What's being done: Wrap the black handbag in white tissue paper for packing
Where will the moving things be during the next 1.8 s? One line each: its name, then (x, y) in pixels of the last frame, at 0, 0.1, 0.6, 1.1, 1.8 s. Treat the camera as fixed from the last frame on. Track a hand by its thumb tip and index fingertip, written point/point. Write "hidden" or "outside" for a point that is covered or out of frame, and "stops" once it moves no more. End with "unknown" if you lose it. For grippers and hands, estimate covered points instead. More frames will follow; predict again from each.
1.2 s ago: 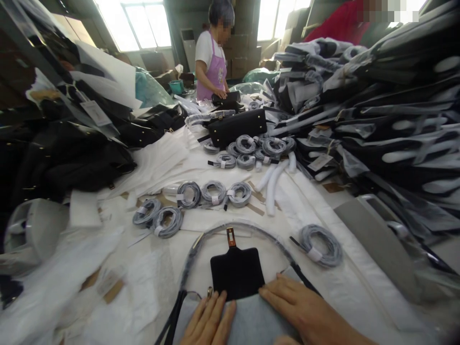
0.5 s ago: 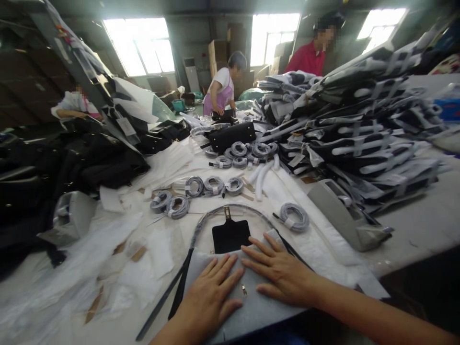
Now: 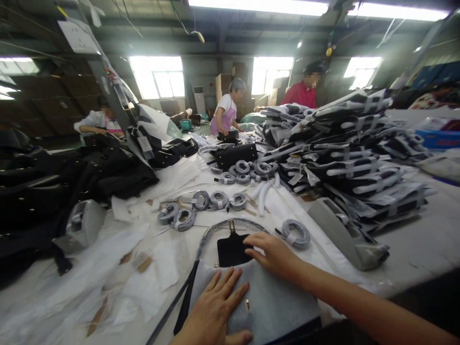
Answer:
left hand: (243, 343)/(250, 285) (244, 341)/(250, 285) (245, 342)/(249, 283) outside/(243, 296) (249, 340)/(259, 326)
right hand: (247, 253)/(240, 244) (236, 234)/(234, 223) (250, 297)/(241, 295) (253, 315)/(244, 307) (247, 306)/(243, 308)

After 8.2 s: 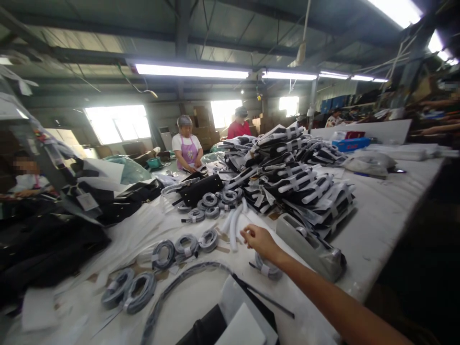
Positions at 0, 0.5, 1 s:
white foam sleeve: (233, 227) (237, 231) outside
right hand: (240, 237)/(241, 240) (232, 217)/(231, 220) outside

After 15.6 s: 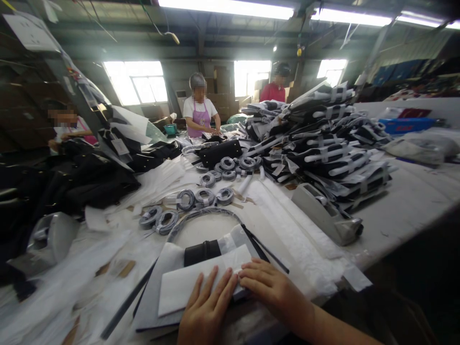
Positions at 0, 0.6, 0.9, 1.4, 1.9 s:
left hand: (217, 298)/(236, 277) (229, 298)/(238, 281) stops
right hand: (247, 293)/(239, 284) (247, 288)/(242, 290) (281, 317)/(258, 302) outside/(256, 344) (264, 339)/(251, 334)

